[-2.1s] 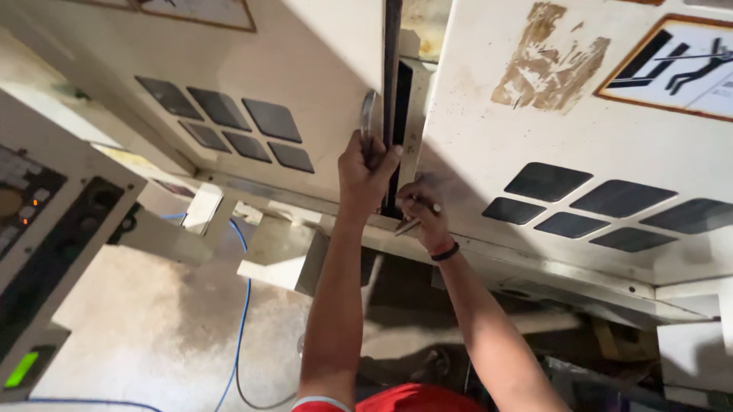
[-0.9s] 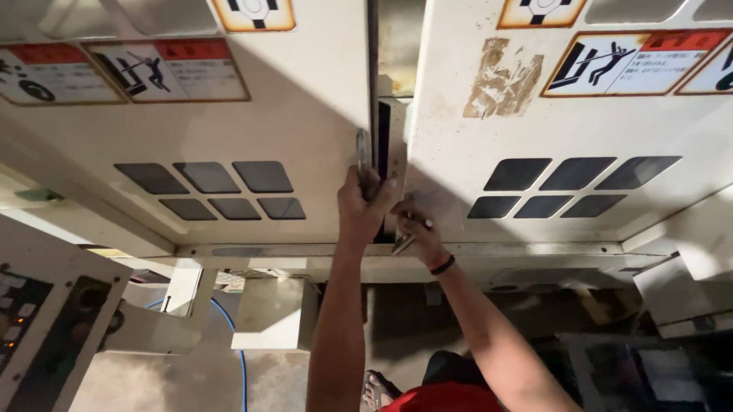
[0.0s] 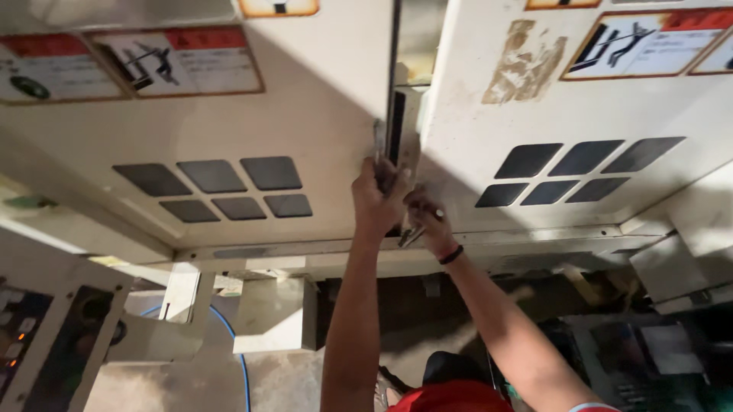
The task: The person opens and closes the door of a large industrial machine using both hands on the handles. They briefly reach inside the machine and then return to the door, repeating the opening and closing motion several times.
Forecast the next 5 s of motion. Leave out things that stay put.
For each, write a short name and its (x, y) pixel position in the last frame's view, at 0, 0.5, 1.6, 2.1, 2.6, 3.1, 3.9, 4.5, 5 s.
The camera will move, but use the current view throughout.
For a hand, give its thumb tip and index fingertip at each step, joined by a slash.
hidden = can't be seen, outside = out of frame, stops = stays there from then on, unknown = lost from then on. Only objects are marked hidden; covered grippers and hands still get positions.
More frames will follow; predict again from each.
cream sliding machine door with two warning labels: (235, 126) (232, 125) (231, 123) (231, 123) (230, 122) (229, 121) (172, 143) (111, 170) (119, 186)
cream sliding machine door with torn sticker patch: (555, 114) (565, 109) (566, 109) (571, 106) (579, 106) (568, 105) (600, 133) (578, 172) hidden
short steel rod: (420, 229) (423, 227) (420, 227) (422, 225) (424, 225) (422, 224) (483, 227) (558, 227) hidden
left hand: (407, 170)/(390, 176) (411, 169)/(395, 173) (408, 171)/(393, 169) (410, 170)/(396, 167) (414, 169)/(399, 164) (412, 170)/(397, 166) (313, 171)/(296, 178) (201, 173)/(185, 185) (212, 196)/(192, 209)
right hand: (415, 210)/(408, 203) (419, 207)/(413, 198) (415, 207)/(409, 199) (416, 203)/(409, 196) (417, 202)/(413, 193) (416, 203)/(412, 195) (480, 206)/(476, 199) (580, 205)/(582, 188) (373, 278)/(381, 273)

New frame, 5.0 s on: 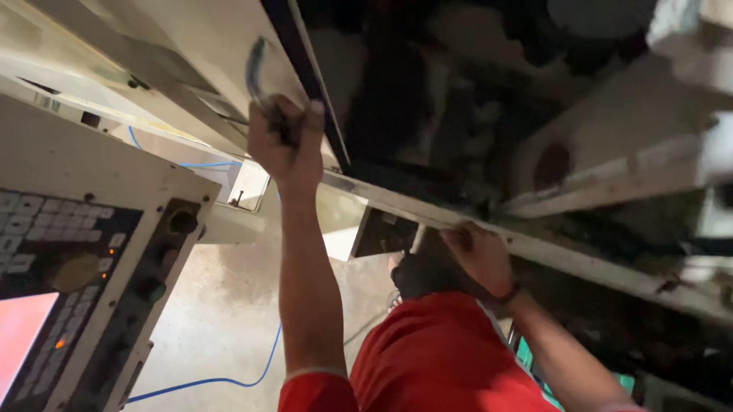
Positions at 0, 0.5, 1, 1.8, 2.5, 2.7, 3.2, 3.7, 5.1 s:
cream sliding machine door with two warning labels: (218, 63) (163, 18) (115, 31) (122, 49) (129, 21) (153, 16) (194, 16) (232, 34) (359, 130)
short steel rod: hidden hidden hidden (425, 50) (401, 22) (397, 19) hidden hidden hidden
short steel rod: hidden (395, 15) (395, 15) (408, 28) (438, 41) (433, 44) (437, 35) (443, 36) (542, 401)
left hand: (317, 105)/(292, 115) (305, 147)/(286, 159) (307, 163)/(288, 174) (311, 168)/(289, 175) (316, 161)/(295, 171) (321, 154)/(304, 162) (330, 137)/(306, 148) (338, 131)/(315, 144) (408, 112)/(388, 107)
right hand: (447, 237)/(457, 233) (408, 60)/(407, 62) (433, 28)/(423, 17) (449, 23)/(434, 21) (432, 24)/(432, 19) (439, 20)/(431, 12) (429, 5)/outside (423, 20)/(420, 10) (535, 379)/(541, 376)

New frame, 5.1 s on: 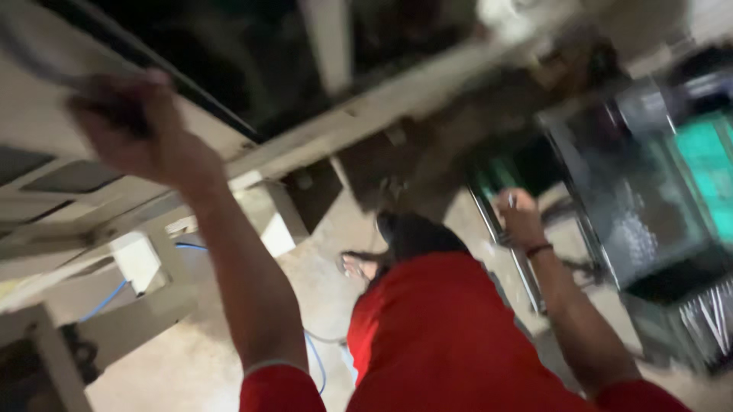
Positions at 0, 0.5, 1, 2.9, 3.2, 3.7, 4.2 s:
cream sliding machine door with two warning labels: (92, 143) (171, 132) hidden (195, 116) stops
short steel rod: (510, 206) (611, 220) (637, 277) (597, 161) (552, 53) (498, 23) outside
short machined steel rod: hidden hidden hidden hidden outside (446, 21) hidden
short steel rod: hidden hidden hidden (610, 186) (571, 89) (523, 55) outside
left hand: (152, 87)/(127, 100) (130, 105)/(103, 107) unknown
right hand: (496, 196)/(499, 190) (601, 211)/(613, 213) (611, 260)/(627, 270) (589, 170)/(594, 158) (549, 74)/(565, 54) (499, 43)/(518, 25) outside

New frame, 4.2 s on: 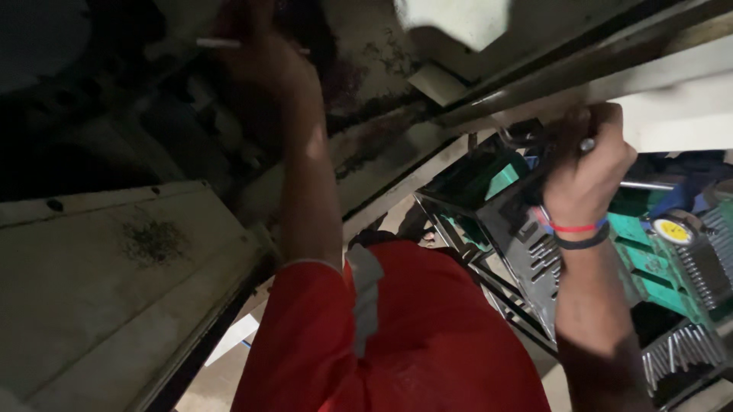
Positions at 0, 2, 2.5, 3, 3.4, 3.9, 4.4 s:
cream sliding machine door with torn sticker patch: (647, 92) (605, 90) (616, 86) (624, 107) (589, 89) (445, 6) hidden
short machined steel rod: hidden hidden hidden hidden (357, 160) (220, 367) outside
short steel rod: (585, 145) (561, 132) (540, 124) (539, 128) hidden hidden hidden
right hand: (584, 110)/(576, 116) (561, 96)/(560, 83) (543, 90)/(537, 93) (548, 93)/(537, 90) (550, 60)/(541, 61) (464, 23)/(480, 2) (368, 76)/(368, 64)

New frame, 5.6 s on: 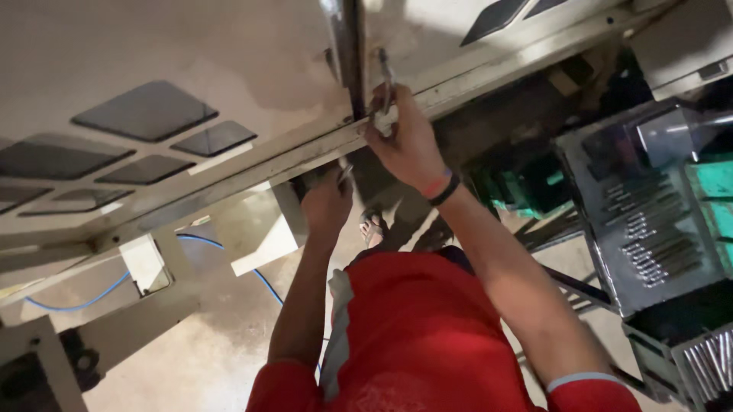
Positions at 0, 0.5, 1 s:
cream sliding machine door with torn sticker patch: (481, 40) (411, 38) (411, 38)
short machined steel rod: (345, 172) (339, 211) (340, 209)
short steel rod: (376, 124) (412, 190) outside
left hand: (349, 180)/(341, 173) (328, 217)/(328, 208) (355, 208)/(351, 207)
right hand: (367, 126)/(381, 96) (399, 192)/(400, 179) (516, 368)/(510, 367)

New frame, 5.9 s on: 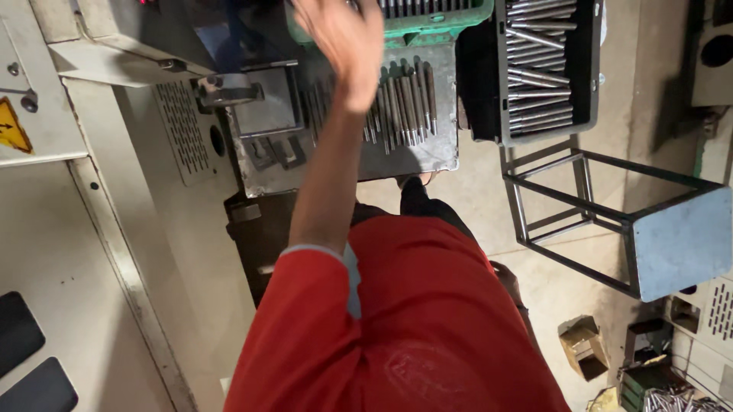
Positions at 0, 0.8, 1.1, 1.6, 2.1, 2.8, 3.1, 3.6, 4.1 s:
cream sliding machine door with torn sticker patch: (63, 298) (63, 298) (63, 298) (63, 298) (63, 298) (63, 298) (63, 298) outside outside
short steel rod: hidden hidden (465, 116) (480, 85) (420, 170) (347, 276) (235, 288) (162, 376) (175, 371)
left hand: (367, 8)/outside (352, 198)/(357, 188) (344, 220)/(340, 209) (368, 246)/(361, 238) (433, 178)/(429, 160) (318, 243)/(302, 245) (220, 372)/(195, 389) outside outside
right hand: (479, 257)/(484, 247) (434, 104)/(447, 84) (448, 80)/(459, 62) (460, 55)/(461, 43) (372, 208)/(370, 198) (347, 279)/(341, 273) (231, 304)/(242, 292) (137, 399)/(154, 393) (147, 390)/(154, 387)

